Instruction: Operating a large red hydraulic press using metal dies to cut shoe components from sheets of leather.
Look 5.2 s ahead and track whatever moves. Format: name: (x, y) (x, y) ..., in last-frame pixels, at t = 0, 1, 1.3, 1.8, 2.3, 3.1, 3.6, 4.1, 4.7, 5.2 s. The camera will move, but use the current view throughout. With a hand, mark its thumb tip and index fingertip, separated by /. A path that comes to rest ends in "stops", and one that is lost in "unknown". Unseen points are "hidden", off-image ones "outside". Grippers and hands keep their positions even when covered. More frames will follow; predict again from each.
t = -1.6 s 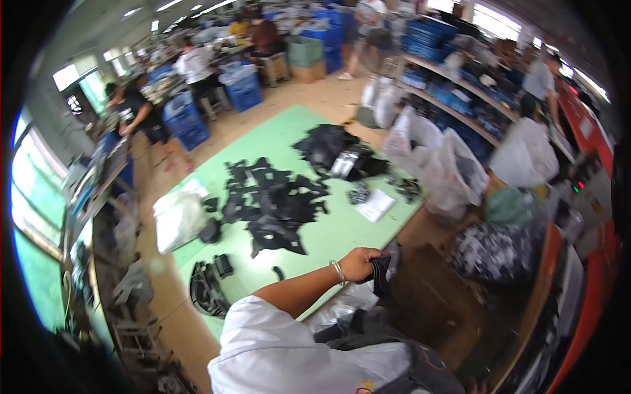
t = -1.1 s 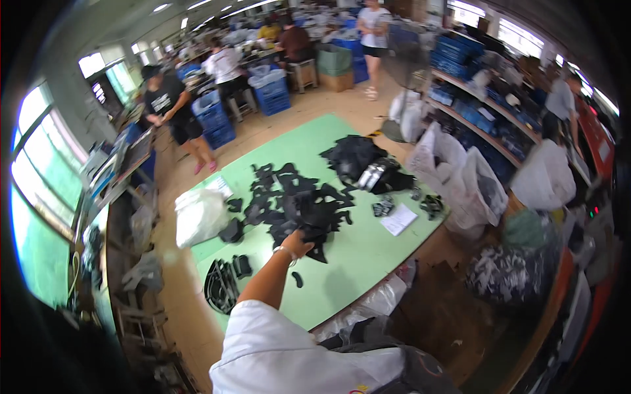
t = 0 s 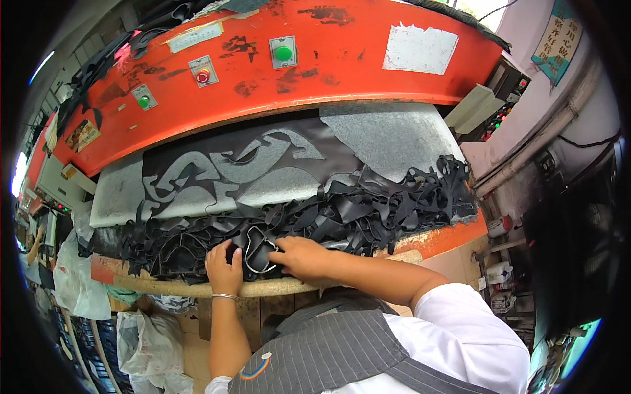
bell-shaped metal cutting die: (259, 249) (364, 153) (354, 160) (348, 169) (361, 170) (368, 178) (338, 175) (305, 164) (337, 167) (350, 161)
left hand: (237, 250)/(228, 242) (267, 280)/(264, 271) (248, 273)/(248, 265) (290, 217)/(292, 212) (337, 210)/(336, 197) (342, 227)/(342, 211) (309, 226)/(311, 212) (280, 222)/(277, 218) (316, 222)/(314, 217) (188, 172)/(175, 162)
right hand: (284, 273)/(273, 259) (344, 162)/(366, 158) (362, 150)/(366, 136) (340, 156)/(331, 157) (374, 168)/(374, 170) (373, 204)/(380, 167) (353, 196)/(369, 151) (317, 184)/(334, 141) (347, 189)/(357, 153) (352, 169)/(369, 140)

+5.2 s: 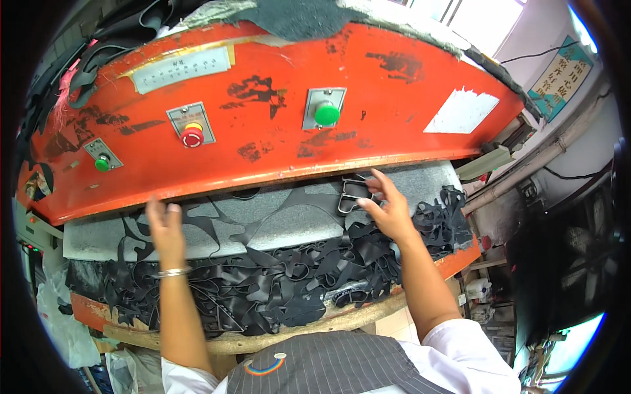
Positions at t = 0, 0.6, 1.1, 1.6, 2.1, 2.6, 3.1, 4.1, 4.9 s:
bell-shaped metal cutting die: (355, 194) hidden hidden (343, 190) (342, 162) (317, 163) (301, 157) (282, 129) hidden
left hand: (173, 205)/(155, 192) (174, 245)/(153, 227) (291, 314)/(284, 306) (323, 263)/(318, 248) (325, 251)/(326, 223) (327, 257)/(331, 229) (272, 163)/(264, 141) (267, 141)/(269, 123) (256, 198)/(257, 188)
right hand: (358, 203)/(374, 171) (322, 265)/(342, 255) (319, 309)/(319, 295) (328, 201)/(358, 183) (340, 177)/(343, 151) (318, 198)/(338, 151) (306, 192)/(322, 141) (290, 131)/(295, 126) (247, 202)/(260, 185)

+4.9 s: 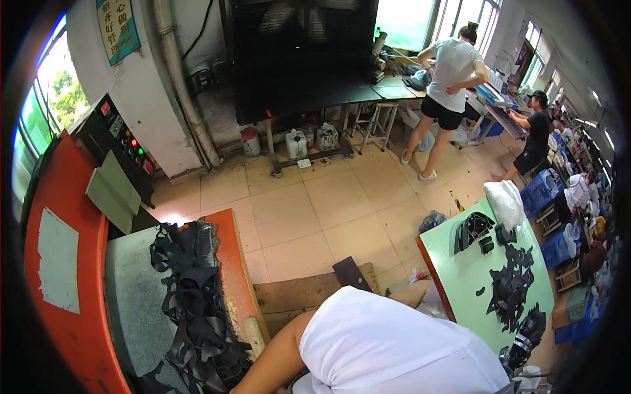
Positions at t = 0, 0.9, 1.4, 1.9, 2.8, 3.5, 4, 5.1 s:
small curved metal cutting die: hidden hidden hidden (290, 348) (226, 390) outside stops
bell-shaped black leather piece: hidden outside (508, 276) hidden hidden hidden hidden hidden
left hand: outside outside (507, 280)/(494, 281) outside outside outside outside outside
right hand: outside outside (215, 317)/(197, 324) (298, 326)/(279, 336) (235, 376)/(216, 367) (239, 385)/(210, 376) (243, 385)/(215, 375) (246, 393)/(217, 385)

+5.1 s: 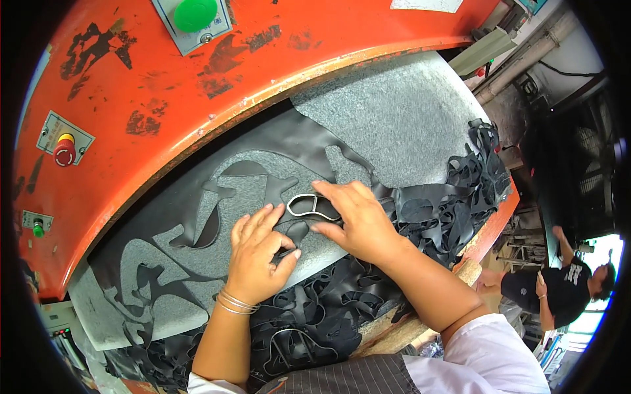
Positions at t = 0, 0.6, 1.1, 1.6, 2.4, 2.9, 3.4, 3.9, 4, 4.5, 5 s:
small curved metal cutting die: (314, 207) (305, 207) (308, 199) (313, 190) hidden hidden (289, 181) (313, 134) (310, 136) (308, 135) (326, 143)
sliding press table with wooden handle: (301, 271) (301, 271) (301, 271) (301, 271) (273, 279) (273, 253) (275, 261) stops
left hand: (294, 255)/(286, 249) (286, 260)/(278, 253) (291, 246)/(282, 240) (149, 263)/(150, 273) (276, 349)/(272, 347) (272, 338)/(272, 335) (270, 360)/(274, 353) (274, 366)/(277, 357) (273, 366)/(277, 357) (267, 372)/(271, 363) (272, 351)/(267, 350)
right hand: (319, 228)/(320, 188) (328, 227)/(331, 182) (324, 217)/(331, 177) (346, 212)/(365, 170) (341, 312)/(347, 288) (337, 307)/(334, 293) (284, 198)/(300, 175) (321, 141)/(307, 122) (318, 137)/(298, 124) (318, 139)/(301, 115) (339, 160)/(352, 123)

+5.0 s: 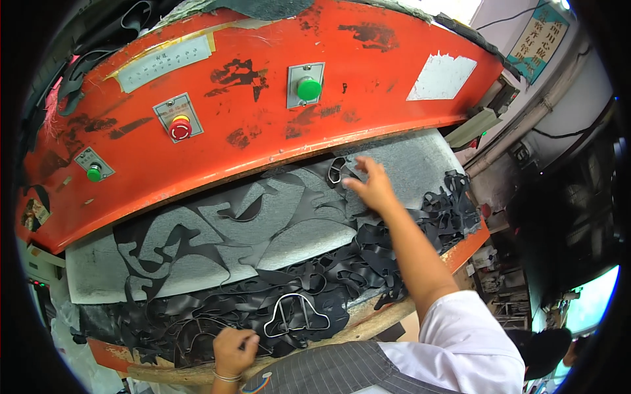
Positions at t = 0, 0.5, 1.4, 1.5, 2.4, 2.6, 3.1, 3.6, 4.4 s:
small curved metal cutting die: (336, 170) (334, 164) (340, 175) (340, 175) (339, 171) (339, 171) (344, 229) (349, 314) hidden
sliding press table with wooden handle: (276, 268) (276, 268) (276, 268) (276, 268) (262, 246) (259, 246) (272, 248) (270, 259) (270, 259)
left hand: (255, 338)/(251, 336) (253, 333)/(249, 333) (143, 254)/(151, 261) (99, 218)/(110, 224) (283, 332)/(278, 334) (302, 328)/(294, 336) (322, 334)/(317, 335) (338, 311)/(340, 293) outside
right hand: (344, 184)/(358, 159) (326, 179)/(341, 157) (333, 178)/(350, 150) (320, 144)/(336, 124) (294, 208)/(301, 202) (334, 172)/(348, 163) (371, 138)/(372, 144) (356, 318)/(346, 296) (280, 278)/(260, 263)

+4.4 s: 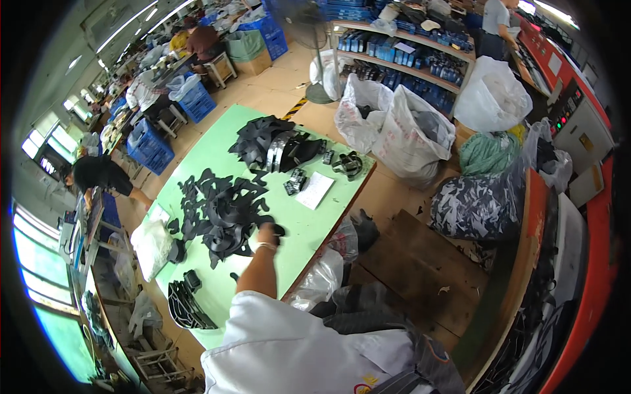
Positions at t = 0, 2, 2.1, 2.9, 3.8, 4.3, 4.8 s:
large arched metal cutting die: (530, 308) (530, 308) (530, 308) (530, 308) (508, 301) (496, 310) (547, 353)
black leather sheet: (537, 350) (537, 350) (537, 350) (537, 338) (570, 309) stops
left hand: (252, 224)/(257, 226) (509, 236)/(508, 229) (516, 235)/(515, 229) (538, 270)/(539, 260) (522, 288)/(525, 288) (519, 293)/(522, 296) (517, 301)/(521, 303)
right hand: (479, 341)/(493, 335) outside outside outside (487, 303)/(491, 304) (475, 313)/(475, 313) (524, 380)/(531, 379)

